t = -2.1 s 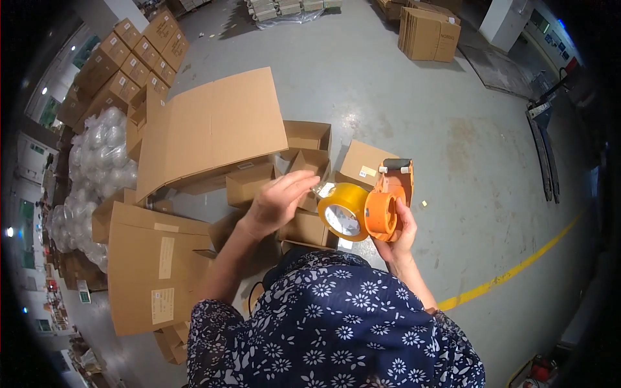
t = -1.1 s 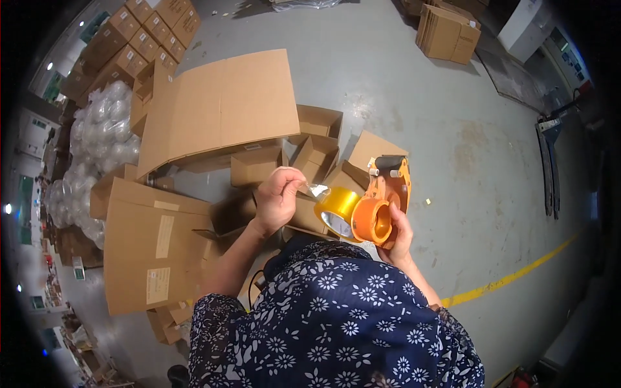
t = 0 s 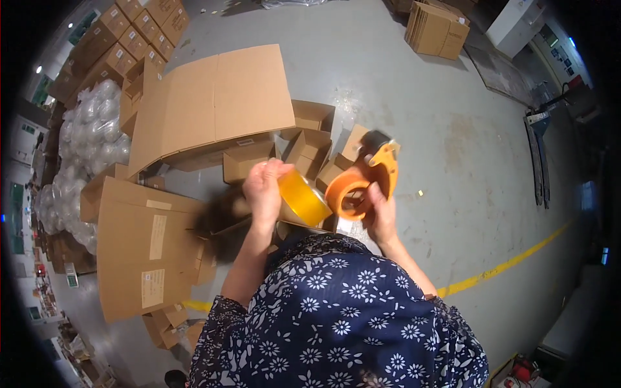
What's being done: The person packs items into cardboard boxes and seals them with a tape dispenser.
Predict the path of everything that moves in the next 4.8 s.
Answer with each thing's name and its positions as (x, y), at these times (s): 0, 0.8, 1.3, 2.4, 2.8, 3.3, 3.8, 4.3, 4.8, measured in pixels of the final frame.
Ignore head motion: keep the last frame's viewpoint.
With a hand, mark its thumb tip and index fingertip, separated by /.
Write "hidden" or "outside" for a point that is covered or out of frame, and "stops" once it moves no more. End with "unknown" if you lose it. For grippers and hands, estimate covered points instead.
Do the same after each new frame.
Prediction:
orange tape dispenser: (367, 179) (332, 185) (336, 163) (324, 196) (331, 194) (357, 200) (343, 202) (320, 201) (304, 196)
yellowish roll of packing tape: (304, 199) (313, 220) (319, 220) (308, 200) (317, 176) (337, 167) (332, 173) (330, 186) (321, 192)
left hand: (275, 163)/(281, 165) (292, 187)/(297, 190) (312, 188)/(318, 191) (294, 169)/(298, 171) (306, 157)/(315, 156) (314, 210)/(314, 192) (311, 220)/(309, 202) (293, 193)/(294, 180) (288, 169)/(294, 156)
right hand: (374, 185)/(365, 169) (339, 200)/(339, 192) (344, 171)/(348, 162) (320, 219)/(341, 193) (330, 227)/(326, 207) (337, 222)/(343, 197) (327, 231)/(337, 200) (317, 223)/(324, 202) (299, 194)/(294, 199)

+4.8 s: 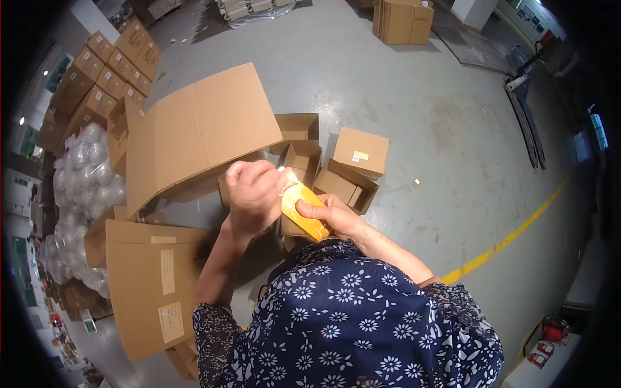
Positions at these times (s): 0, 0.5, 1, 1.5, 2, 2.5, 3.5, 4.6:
orange tape dispenser: (304, 208) (307, 206) (295, 190) (342, 171) (342, 172) (337, 177) (365, 161) (358, 172)
yellowish roll of packing tape: (319, 200) (313, 206) (307, 211) (333, 193) (329, 195) (336, 189) (351, 178) (347, 193)
scrap of clear tape: hidden (237, 155) (247, 164) (256, 172) (316, 193) (307, 179) (338, 175) (325, 195)
left hand: (284, 184)/(288, 171) (234, 152)/(237, 150) (306, 201)/(313, 196) (254, 165)/(249, 162) (314, 183)/(308, 184) (302, 181)/(299, 178) (338, 183)/(335, 159) (320, 191)/(322, 187)
right hand: (299, 207)/(295, 212) (310, 219)/(320, 215) (298, 179)/(292, 194) (329, 180)/(325, 180) (328, 187)/(324, 181) (325, 186)/(324, 181) (357, 168)/(351, 162) (350, 182)/(343, 182)

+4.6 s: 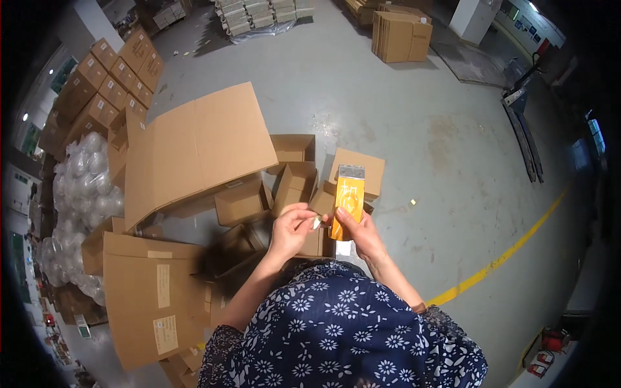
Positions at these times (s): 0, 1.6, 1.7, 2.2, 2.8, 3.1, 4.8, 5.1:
orange tape dispenser: (348, 201) (385, 237) (380, 242) (354, 266) (366, 252) hidden (307, 285) (303, 265)
yellowish roll of packing tape: (337, 221) hidden hidden hidden hidden hidden hidden (306, 262)
empty cardboard box: hidden hidden hidden hidden (303, 338) (303, 338) (295, 347) (281, 344)
left hand: (311, 218)/(314, 214) (290, 262)/(287, 266) (256, 233)/(258, 237) (243, 233)/(244, 233) (324, 303)/(330, 312) (363, 332)/(373, 341) (312, 360)/(318, 367) (296, 365)/(296, 364)
right hand: (340, 211)/(334, 210) (381, 234)/(375, 236) (377, 239)/(371, 242) (354, 279)/(358, 272) (382, 257)/(377, 251) (391, 251)/(384, 248) (311, 285)/(309, 284) (312, 270)/(305, 266)

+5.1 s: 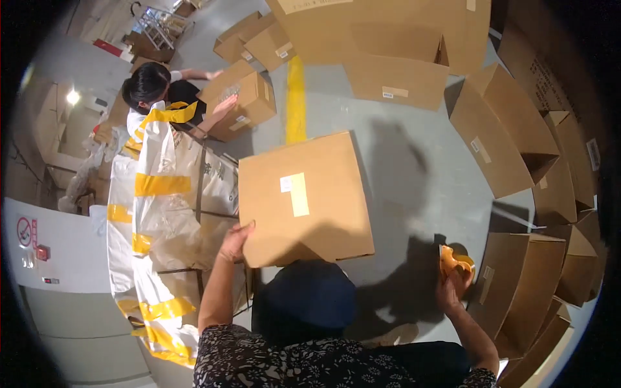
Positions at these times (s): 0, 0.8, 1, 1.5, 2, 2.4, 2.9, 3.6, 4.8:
orange tape dispenser: (455, 265) (451, 285) (451, 285) (451, 285) (451, 285) (460, 277) (462, 271) (434, 248) (409, 221)
yellowish roll of packing tape: (460, 272) (455, 286) (455, 286) (455, 286) (462, 280) (466, 277) (452, 272) (421, 262) (408, 241)
empty cardboard box: (305, 200) (384, 204) (384, 204) (390, 196) (399, 187) (408, 185) (409, 186) (388, 209) (388, 202)
left hand: (253, 223)/(257, 221) (430, 214)/(435, 189) (344, 163)/(357, 141) (395, 217)/(408, 194) (399, 226)/(410, 204) (400, 175)/(415, 158) (408, 168)/(409, 121) (400, 194)/(386, 163) (358, 132)/(358, 138)
right hand: (440, 278)/(450, 266) (447, 244)/(463, 220) (416, 226)/(448, 194) (411, 239)/(432, 213) (439, 227)/(446, 207) (450, 279)/(463, 269) (455, 281)/(459, 279) (447, 261)/(434, 265) (417, 214)/(415, 235)

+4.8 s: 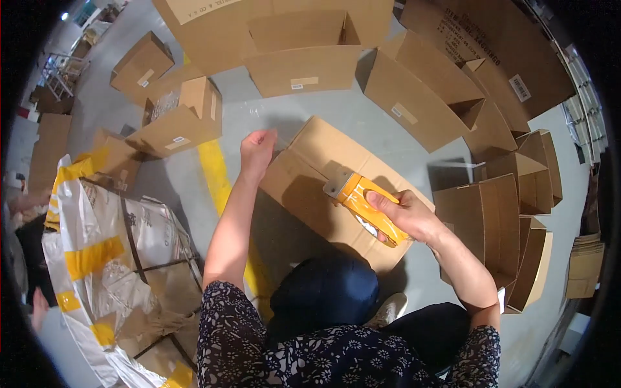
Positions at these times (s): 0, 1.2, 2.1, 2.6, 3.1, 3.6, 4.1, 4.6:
orange tape dispenser: (367, 204) (375, 209) (434, 267) (417, 304) hidden hidden hidden (434, 314)
yellowish roll of packing tape: (372, 223) (380, 223) (434, 279) hidden hidden hidden hidden hidden
empty cardboard box: (335, 192) (363, 200) (377, 202) (363, 201) (346, 202) (366, 165) (377, 186) (377, 186)
left hand: (274, 130)/(275, 136) (360, 148)/(362, 150) (417, 245)/(440, 215) (416, 237)/(435, 210) (309, 121)/(292, 124) (238, 190)/(252, 193) (237, 274)/(309, 291) unknown
right hand: (371, 194)/(373, 214) (374, 209)/(373, 225) (428, 259)/(436, 272) outside/(418, 387) (419, 263)/(407, 272) (442, 212)/(418, 203) (435, 313)/(437, 311) (414, 317)/(417, 329)

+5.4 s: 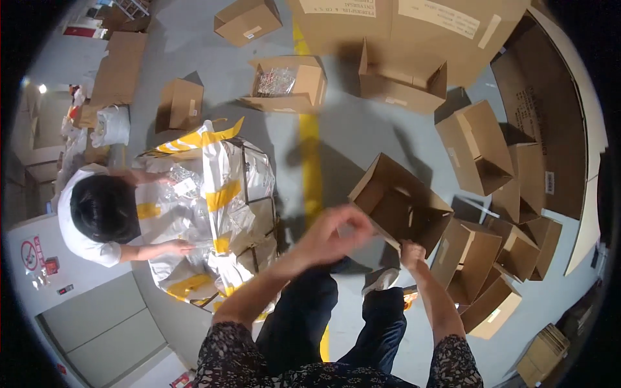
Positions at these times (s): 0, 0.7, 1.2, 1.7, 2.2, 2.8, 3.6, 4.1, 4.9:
empty cardboard box: (400, 206) (402, 177) (456, 159) (388, 104) (316, 105) stops
cardboard box of bagged ornaments: (284, 84) (285, 86) (310, 116) (364, 194) (360, 204) stops
plastic bag of snowflake ornaments: (277, 81) (276, 83) (299, 113) (359, 190) (361, 201) (361, 201) (361, 201) (372, 201) (368, 201)
left hand: (366, 241)/(365, 227) (302, 112)/(305, 108) (339, 152)/(343, 147) (386, 243)/(384, 241) (344, 285)/(347, 273) (290, 340)/(276, 348) (358, 211)/(367, 205) (358, 209)/(376, 194) (349, 202)/(346, 173)
right hand: (404, 248)/(401, 244) (402, 264)/(404, 264) (454, 250)/(457, 246) (414, 169)/(406, 159) (355, 291)/(354, 284) (361, 378)/(362, 375) (370, 239)/(369, 233) (387, 234)/(392, 231) (381, 207)/(396, 196)

